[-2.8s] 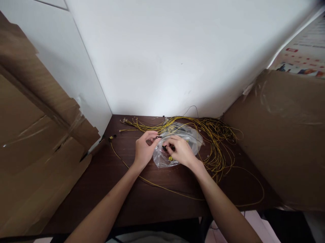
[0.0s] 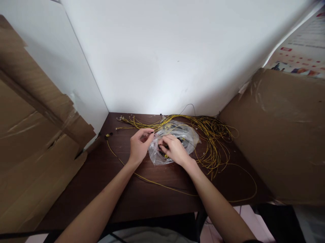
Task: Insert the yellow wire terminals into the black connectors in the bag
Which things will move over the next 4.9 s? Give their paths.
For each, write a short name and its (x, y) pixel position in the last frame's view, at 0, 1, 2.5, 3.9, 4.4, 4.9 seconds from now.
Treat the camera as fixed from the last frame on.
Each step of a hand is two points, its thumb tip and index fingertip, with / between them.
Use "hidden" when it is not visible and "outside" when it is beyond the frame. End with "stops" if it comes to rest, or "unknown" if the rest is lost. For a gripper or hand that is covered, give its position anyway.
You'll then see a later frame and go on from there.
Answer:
black and yellow connector: (151, 133) (152, 133) (158, 136) (161, 138) stops
left hand: (154, 135)/(154, 131) (154, 135)/(154, 132) (159, 139)/(158, 135) (160, 141)/(161, 138) stops
right hand: (163, 146)/(160, 146) (154, 158)/(153, 157) (162, 138)/(162, 136) (165, 139)/(162, 140) (164, 138)/(164, 135) (162, 139)/(162, 137)

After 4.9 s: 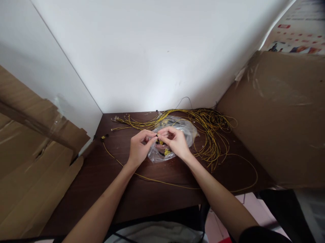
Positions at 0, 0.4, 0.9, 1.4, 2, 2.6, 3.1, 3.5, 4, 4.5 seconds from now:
right hand: (158, 137)/(158, 134) (158, 138)/(158, 135) (156, 140)/(159, 140) (158, 140)/(159, 137) (159, 140)/(162, 142) (159, 145)/(157, 142) (159, 139)/(158, 140) (160, 136)/(157, 134) (159, 137)/(158, 135) (159, 138)/(158, 137)

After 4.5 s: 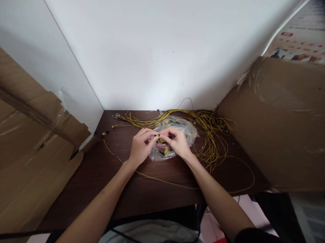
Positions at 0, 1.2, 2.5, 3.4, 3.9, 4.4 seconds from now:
black and yellow connector: (156, 136) (121, 117) hidden (106, 132) stops
single yellow wire: (179, 118) (167, 125) (182, 162) (177, 184) (167, 180) (165, 178)
single yellow wire: (178, 186) (178, 186) (178, 186) (178, 186) (174, 189) (168, 178)
left hand: (158, 138)/(160, 135) (125, 118)/(123, 114) (109, 127)/(113, 124) (128, 133)/(134, 131) (143, 170)/(145, 174) (152, 177)/(155, 174)
right hand: (160, 136)/(159, 136) (171, 127)/(170, 132) unknown

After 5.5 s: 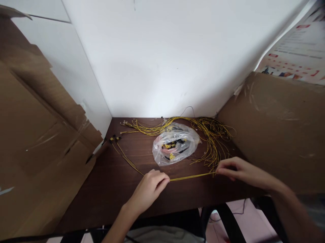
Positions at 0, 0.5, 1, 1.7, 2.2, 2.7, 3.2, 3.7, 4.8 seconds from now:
single yellow wire: (183, 178) (184, 180) (186, 189) (178, 192) stops
single yellow wire: (185, 178) (185, 181) (187, 191) (180, 196) stops
left hand: (168, 179)/(170, 186) (167, 183)/(166, 191) (168, 188)/(172, 193) (171, 189)/(172, 187) (171, 148)/(172, 151) (165, 144)/(169, 142) (168, 146)/(172, 139) (168, 146)/(172, 140) (144, 135)/(147, 135)
right hand: (217, 171)/(220, 179) (257, 160)/(258, 163) unknown

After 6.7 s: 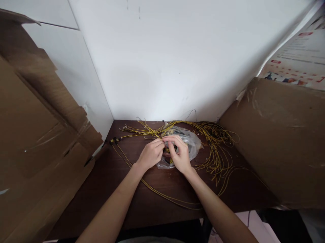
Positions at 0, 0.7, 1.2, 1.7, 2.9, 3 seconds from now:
left hand: (163, 148)/(167, 150) (163, 152)/(169, 148) (158, 139)/(162, 137) (159, 136)/(160, 136) (157, 135)/(158, 133) (157, 135)/(159, 133)
right hand: (170, 143)/(163, 142) (160, 146)/(156, 138) (164, 145)/(160, 141) (164, 146)/(159, 147) (167, 147)/(160, 146) (167, 147)/(158, 146)

